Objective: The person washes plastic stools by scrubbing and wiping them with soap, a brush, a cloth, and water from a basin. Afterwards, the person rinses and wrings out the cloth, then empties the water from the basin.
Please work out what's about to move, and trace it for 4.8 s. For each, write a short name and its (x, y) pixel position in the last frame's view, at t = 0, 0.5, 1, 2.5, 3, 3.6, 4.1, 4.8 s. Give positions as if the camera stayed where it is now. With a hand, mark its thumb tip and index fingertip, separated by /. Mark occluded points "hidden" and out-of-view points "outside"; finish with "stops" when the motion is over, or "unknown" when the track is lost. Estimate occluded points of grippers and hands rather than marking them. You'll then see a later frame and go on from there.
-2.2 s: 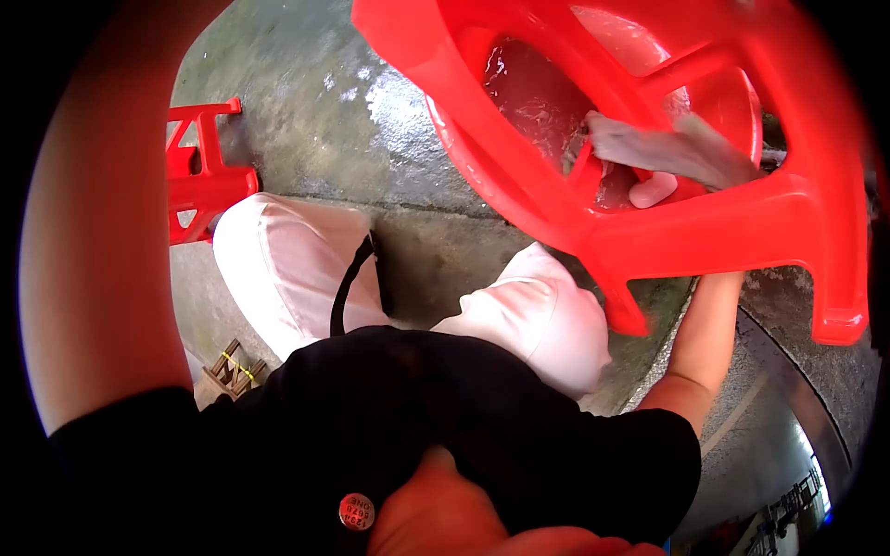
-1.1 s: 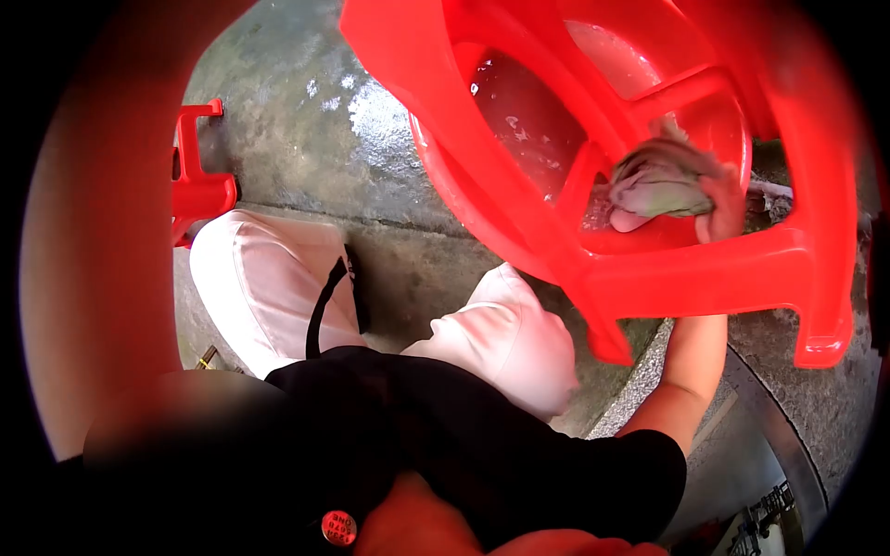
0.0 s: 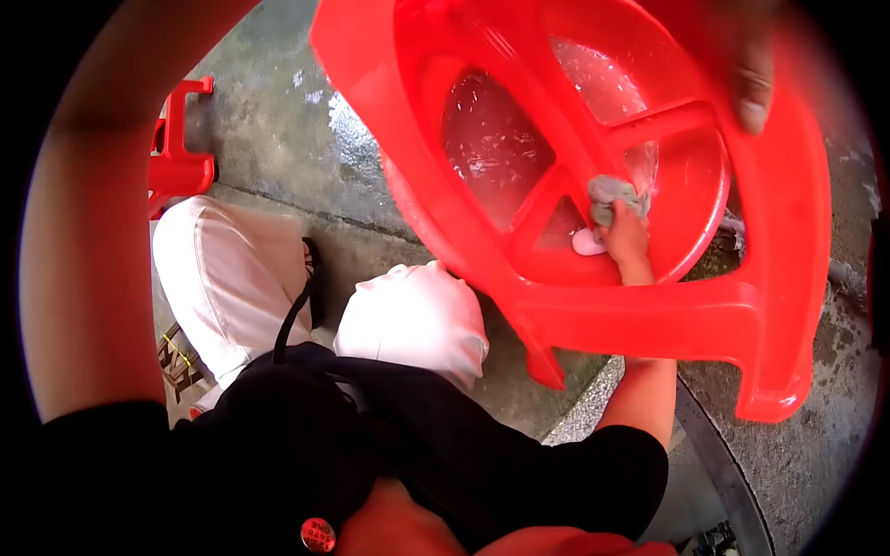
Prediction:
red plastic stool: hidden hidden hidden hidden hidden hidden (579, 192) (593, 44)
grey cloth: (615, 199) (659, 149) (605, 131) (618, 177) (625, 196) (610, 199) (590, 259) (590, 259)
right hand: (604, 211)/(610, 190) (700, 105)/(708, 104) (598, 146)/(614, 129) (626, 178)/(627, 169) (624, 210)/(633, 206) (622, 207)/(628, 190) (622, 316)/(622, 303) (669, 301)/(665, 272)

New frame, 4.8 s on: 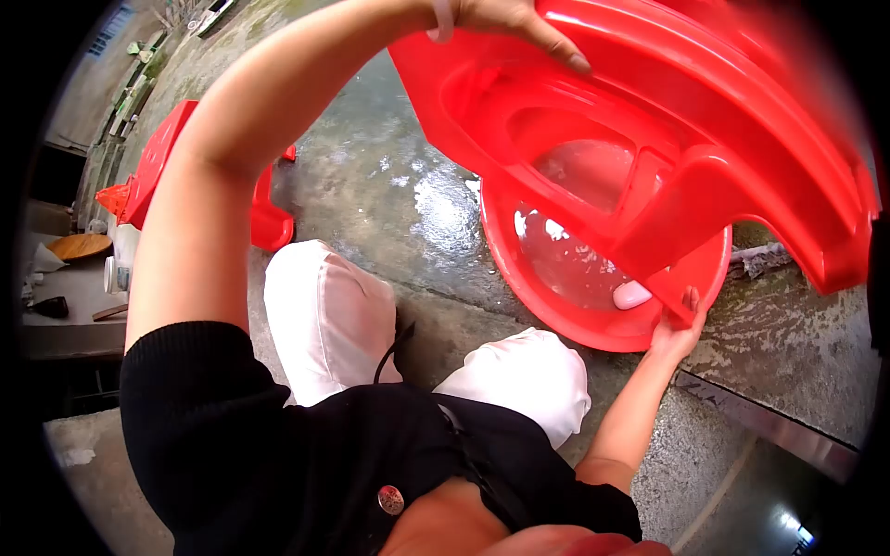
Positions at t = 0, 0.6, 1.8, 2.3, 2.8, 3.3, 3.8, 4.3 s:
red plastic stool: (647, 139) (673, 182) (636, 228) (611, 204) (579, 174) (587, 183) (593, 173) (590, 170)
grey cloth: (665, 240) (665, 240) hidden hidden (594, 249) (584, 240) (671, 252) (615, 279)
left hand: (573, 63)/outside (578, 62)/(586, 51) (572, 111)/(569, 116) unknown
right hand: (707, 306)/(699, 289) (769, 309)/(754, 260) (636, 257)/(654, 248) unknown

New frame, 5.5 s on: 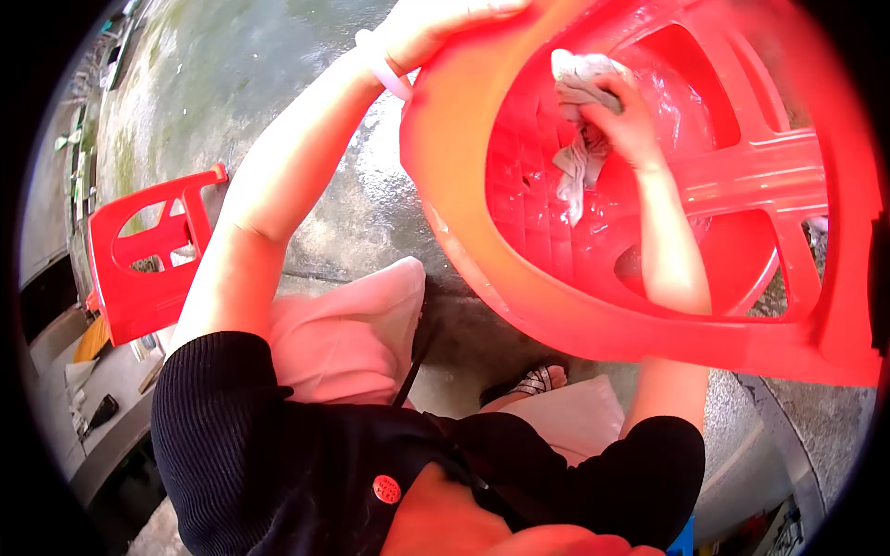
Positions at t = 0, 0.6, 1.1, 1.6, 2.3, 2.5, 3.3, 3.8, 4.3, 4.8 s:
red plastic stool: (626, 181) (639, 196) (683, 195) (656, 238) (592, 185) (606, 144) (603, 167) (565, 207) (546, 202) (616, 166)
grey cloth: (581, 111) (549, 131) (578, 208) (530, 199) hidden hidden hidden (608, 282) (609, 253) (615, 118)
left hand: (520, 4)/(534, 2) (514, 29)/(527, 19) (465, 39)/(478, 41) (503, 32)/(510, 39) (506, 39)/(544, 33) (513, 46)/(537, 37) (512, 37)/(555, 21) (506, 45)/(548, 39) (504, 41)/(550, 39) (514, 44)/(537, 39)
right hand: (584, 102)/(587, 88) (547, 166)/(534, 159) (583, 206)/(569, 180) (676, 206)/(663, 189) (548, 144)/(553, 133) (468, 112)/(471, 108) (462, 153)/(456, 159) (603, 271)/(592, 269) (587, 250)/(582, 242) (551, 46)/(563, 57)

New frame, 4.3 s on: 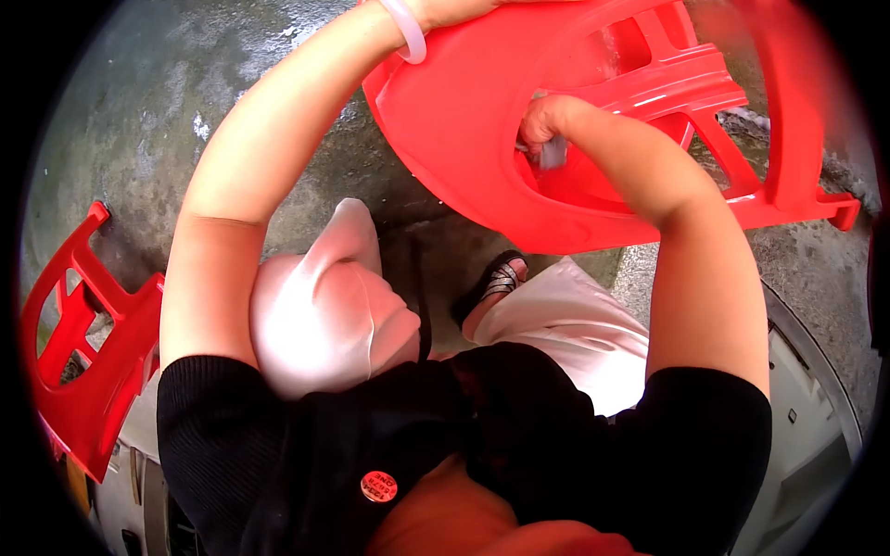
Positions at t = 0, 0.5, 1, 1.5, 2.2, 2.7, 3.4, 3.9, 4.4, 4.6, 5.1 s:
red plastic stool: (605, 111) (629, 87) (635, 80) (632, 96) (626, 100) (627, 96) (699, 42) hidden hidden hidden (80, 97)
grey cloth: (549, 146) (586, 38) (626, 27) (647, 23) (626, 8) (569, 68) (781, 190) (774, 140) (678, 108) (667, 103) (636, 84)
right hand: (531, 147)/(522, 141) outside outside (648, 37)/(656, 34) (623, 38)/(629, 39) (600, 85)/(601, 77) (810, 253)/(817, 244) (811, 209)/(808, 184) (736, 146)/(724, 128) (719, 125)/(705, 111) (686, 96)/(666, 81)

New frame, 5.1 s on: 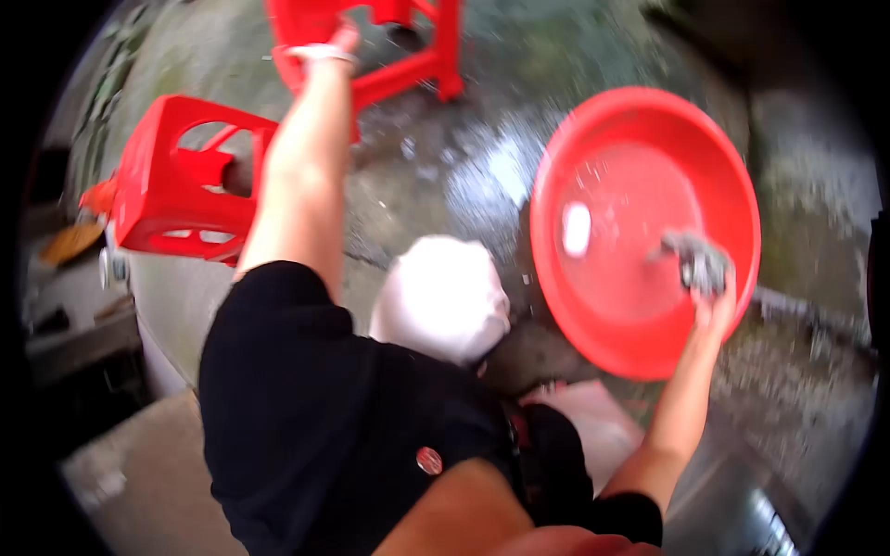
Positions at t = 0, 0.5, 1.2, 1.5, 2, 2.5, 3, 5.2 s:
grey cloth: (698, 263) (662, 219) (623, 175) (605, 205) (613, 234) (572, 180) (581, 188) hidden
pink scrub brush: (576, 229) (576, 229) (573, 222) (625, 265) (625, 187) (562, 125) (562, 147) hidden
left hand: (300, 37)/(328, 21) (614, 155)/(602, 174) (641, 147)/(639, 162) (633, 177)/(634, 178) (643, 194)/(635, 202) (574, 115)/(577, 119) (581, 147)/(574, 144) unknown
right hand: (727, 271)/(718, 261) (693, 225)/(686, 215) (577, 234)/(602, 219) (619, 253)/(633, 265) (662, 266)/(690, 257) (658, 335)/(670, 325) (567, 270)/(563, 271) unknown

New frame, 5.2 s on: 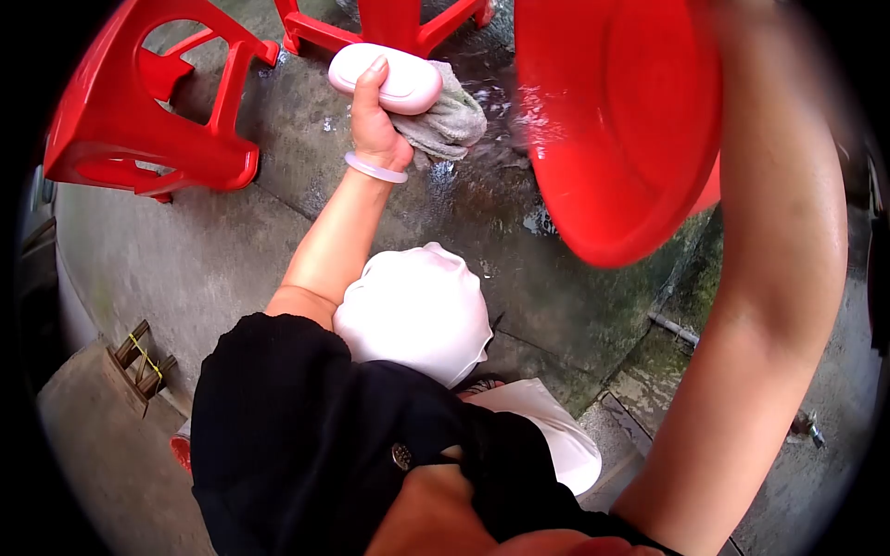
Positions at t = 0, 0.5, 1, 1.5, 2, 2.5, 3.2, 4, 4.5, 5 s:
grey cloth: hidden (456, 139) (476, 148) (531, 189) (608, 321) (590, 295) (580, 312) (571, 304) (573, 296) (630, 313)
pink scrub brush: hidden (397, 88) (434, 91) (528, 123) (639, 285) (617, 272) (610, 291) (598, 282) (602, 275) (665, 302)
red plastic basin: hidden (650, 164) (630, 241) (602, 251) (611, 250) stops

